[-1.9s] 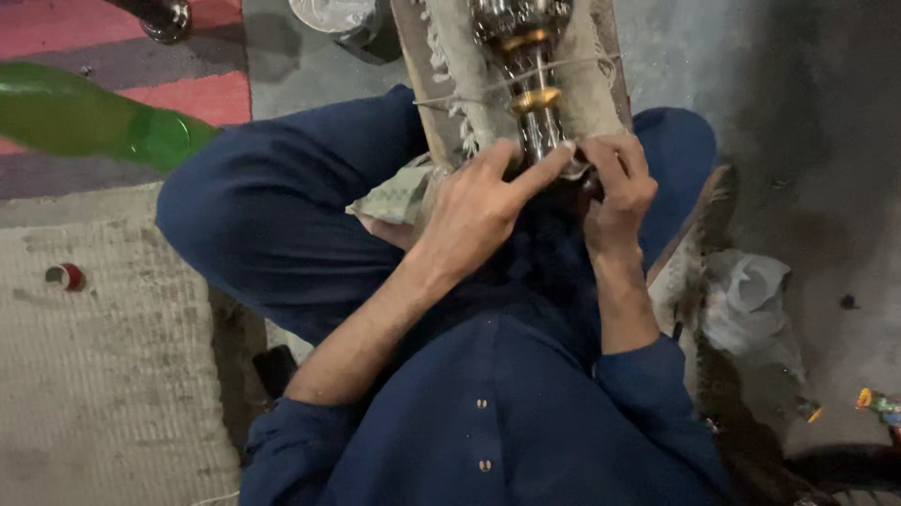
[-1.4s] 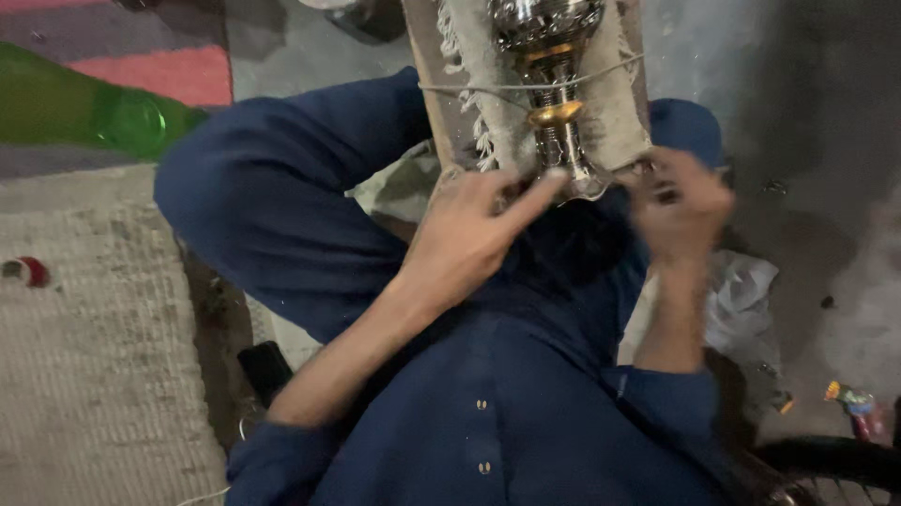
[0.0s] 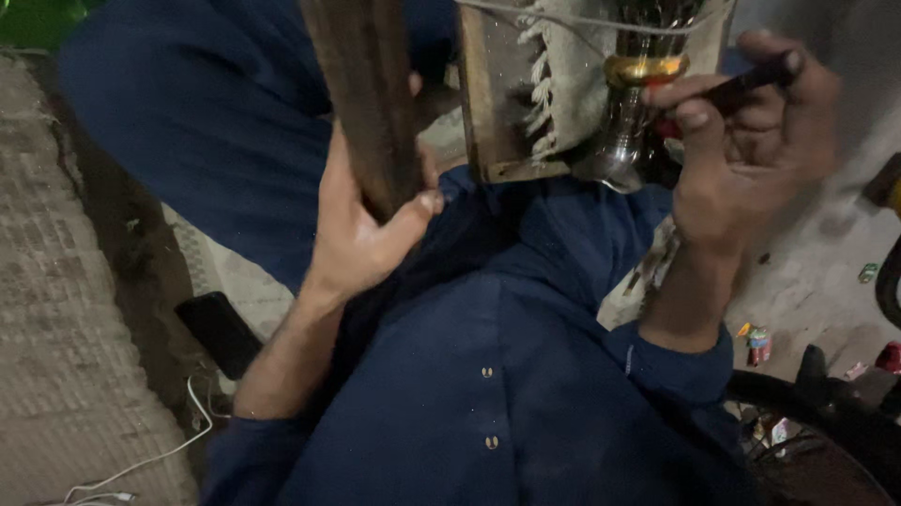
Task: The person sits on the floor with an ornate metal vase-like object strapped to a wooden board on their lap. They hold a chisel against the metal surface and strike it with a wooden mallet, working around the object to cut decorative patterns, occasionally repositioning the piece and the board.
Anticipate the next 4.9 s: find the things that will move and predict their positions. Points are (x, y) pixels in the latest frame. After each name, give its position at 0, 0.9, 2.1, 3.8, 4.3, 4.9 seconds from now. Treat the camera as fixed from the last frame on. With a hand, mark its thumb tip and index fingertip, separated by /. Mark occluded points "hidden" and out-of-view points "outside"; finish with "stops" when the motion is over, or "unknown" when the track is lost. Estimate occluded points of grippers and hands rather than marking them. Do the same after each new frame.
wooden mallet stick: (363, 84) (519, 38) (631, 28) hidden (588, 0) (633, 4)
dark metal chisel: (732, 89) (723, 91) (723, 90) (693, 110) (703, 108) (703, 99)
left hand: (426, 198)/(401, 110) (438, 43)/outside (437, 31)/(444, 25) unknown
right hand: (696, 86)/(740, 62) (683, 93)/(749, 66) (690, 91)/(747, 61) (665, 104)/(736, 71) (665, 112)/(731, 65) (680, 107)/(721, 60)

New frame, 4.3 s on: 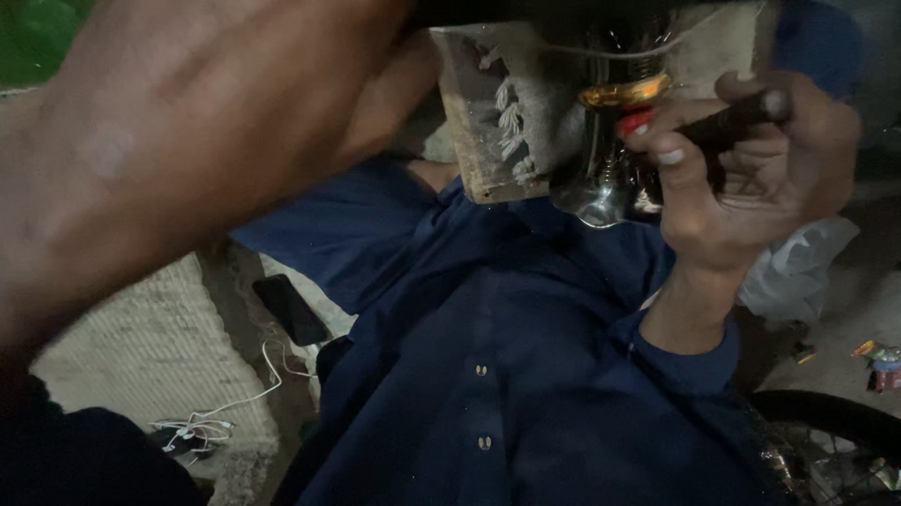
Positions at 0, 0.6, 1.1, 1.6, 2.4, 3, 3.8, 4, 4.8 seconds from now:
wooden mallet stick: (563, 11) (629, 4) outside outside outside outside outside outside outside
dark metal chisel: (715, 126) (718, 115) (715, 116) (720, 89) (691, 98) (701, 92) (694, 82) (703, 83) hidden
left hand: (389, 43)/(401, 28) (398, 24)/outside outside (404, 10)/outside (419, 32)/outside outside outside outside (418, 27)/outside
right hand: (667, 131)/(754, 74) (686, 126)/(747, 65) (676, 114)/(732, 74) (676, 113)/(736, 47) (666, 101)/(725, 51) (669, 103)/(705, 45) (680, 93)/(728, 50) (673, 91)/(731, 51) outside

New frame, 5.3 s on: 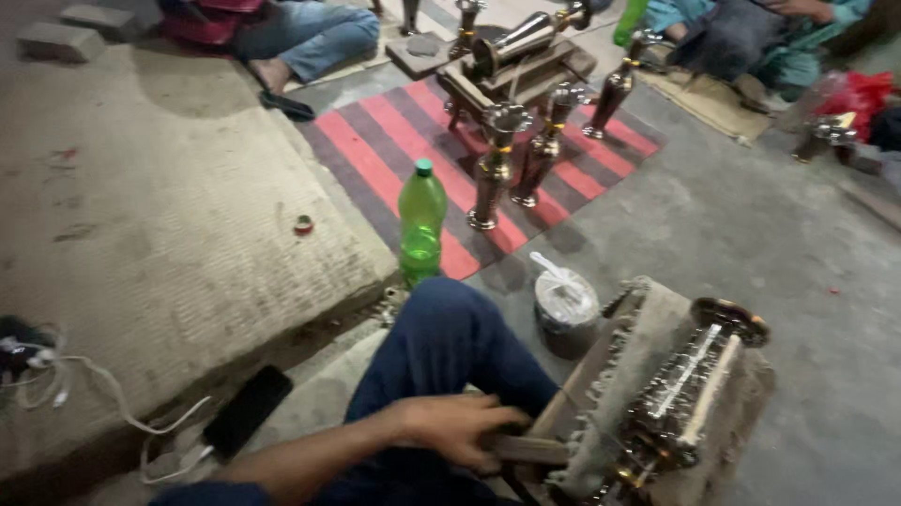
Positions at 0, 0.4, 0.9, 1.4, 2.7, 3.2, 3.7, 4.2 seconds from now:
ornate metal vase: (683, 394) (682, 416) (670, 448) (666, 453) (650, 406) stops
wooden mallet stick: (507, 448) (482, 467) (482, 467) (482, 467) (585, 380) (608, 392) (588, 373) (642, 397)
left hand: (498, 474)/(532, 426) outside outside outside (569, 399)/(615, 379) (581, 392)/(634, 387) (584, 377)/(631, 387) (604, 378)/(650, 387)
right hand: (624, 424)/(636, 410) outside outside outside outside outside outside outside

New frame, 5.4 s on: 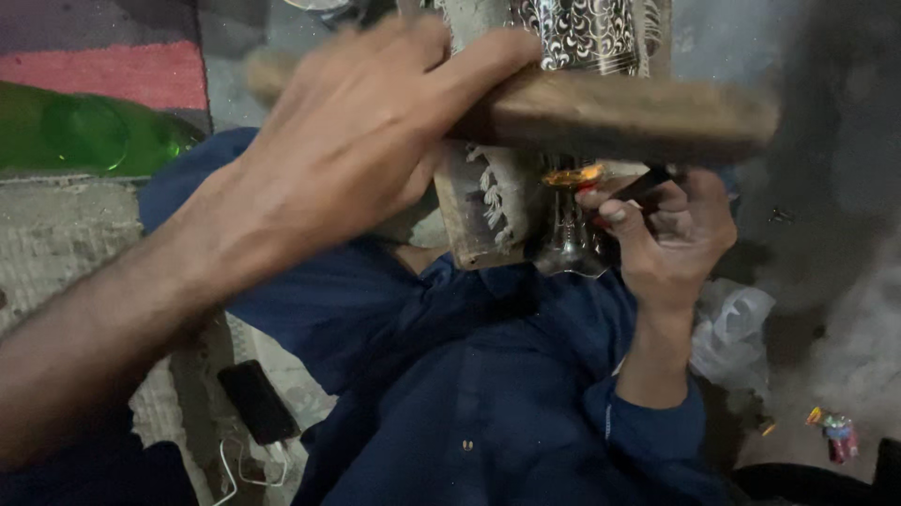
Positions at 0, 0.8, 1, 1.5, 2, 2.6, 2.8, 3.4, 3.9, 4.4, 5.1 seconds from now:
wooden mallet stick: (514, 101) (567, 81) (587, 66) (479, 53) (502, 45) (568, 51) (595, 48) (531, 42) (640, 15) outside (506, 47)
dark metal chisel: (636, 187) (631, 187) (632, 188) (625, 187) (627, 186) (633, 180) (629, 180) (631, 176) (626, 176) (627, 177) (638, 162)
left hand: (450, 118)/(524, 31) (471, 104)/(552, 14) (482, 97)/outside (471, 59)/outside (505, 36)/outside (472, 86)/outside (504, 75)/(586, 12) (505, 50)/outside (496, 73)/outside (527, 54)/outside (458, 70)/outside
right hand: (611, 191)/(653, 157) (605, 188)/(643, 158) (610, 196)/(654, 158) (601, 193)/(633, 163) (608, 192)/(641, 166) (607, 191)/(645, 156) (615, 187)/(658, 148) (610, 185)/(661, 134) (606, 186)/(643, 137) (610, 185)/(648, 148) (628, 172)/(647, 141)

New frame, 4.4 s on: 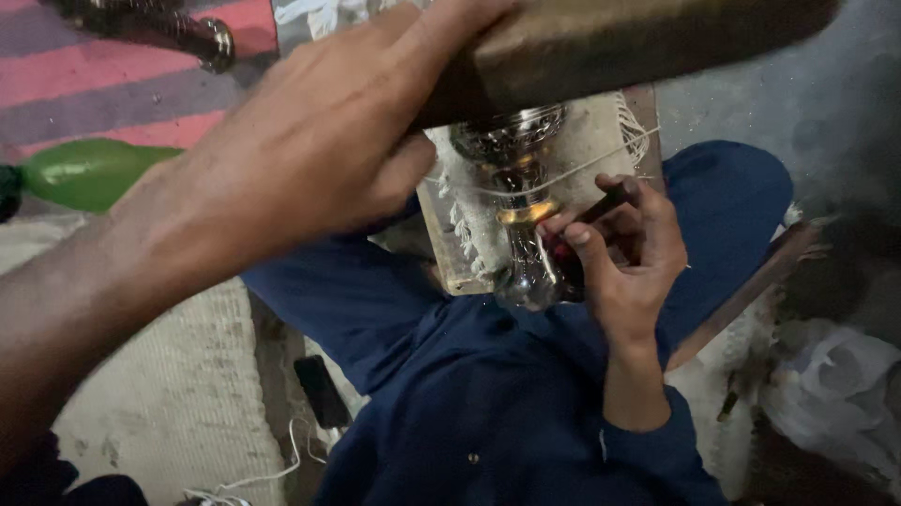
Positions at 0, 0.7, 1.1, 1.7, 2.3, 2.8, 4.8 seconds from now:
ornate metal vase: (510, 138) (510, 138) (510, 138) (521, 114) (523, 218) stops
wooden mallet stick: (521, 63) (389, 122) (382, 267) (379, 273) (377, 269) (425, 220) (465, 184)
dark metal chisel: (591, 215) (602, 200) (735, 206) (775, 229) (582, 222) (549, 238) (564, 247)
left hand: (406, 127)/(490, 2) (358, 143)/(436, 77) (378, 295)/(382, 235) (611, 302)/(610, 281) (391, 283)/(360, 240) (395, 284)/(379, 222) (362, 200)/(377, 179)
right hand: (576, 222)/(611, 185) (592, 210)/(612, 178) (711, 219)/(739, 197) (750, 228)/(792, 214) (560, 231)/(585, 201) (539, 237)/(552, 214) (548, 234)/(563, 231)

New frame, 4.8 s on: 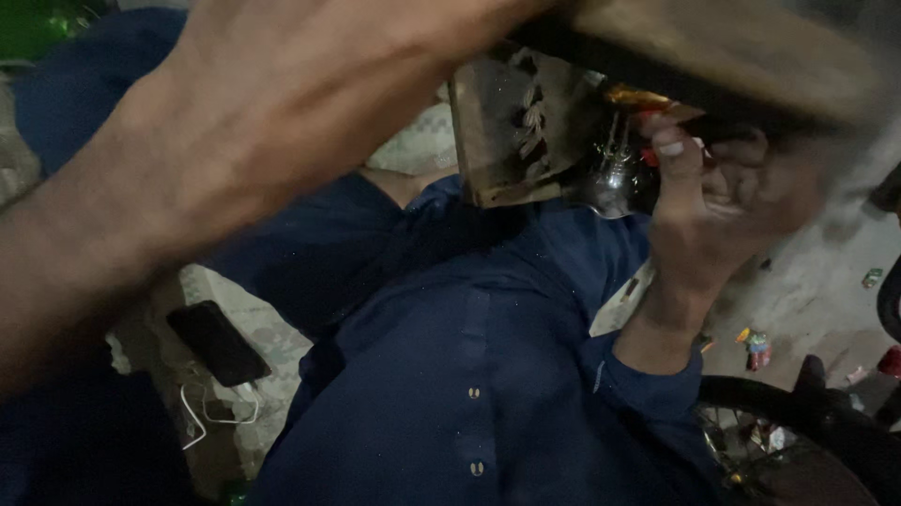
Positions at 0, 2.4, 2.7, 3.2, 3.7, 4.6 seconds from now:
wooden mallet stick: (619, 28) outside outside outside outside outside
dark metal chisel: (711, 129) (750, 92) (731, 95) (732, 93) (723, 101) (724, 91)
left hand: (459, 33)/outside outside (535, 0)/outside outside unknown
right hand: (681, 113)/(719, 108) (717, 106)/(768, 45) (698, 111)/(743, 61) (698, 112)/(748, 53) (696, 105)/(733, 51) (689, 95)/(758, 47)

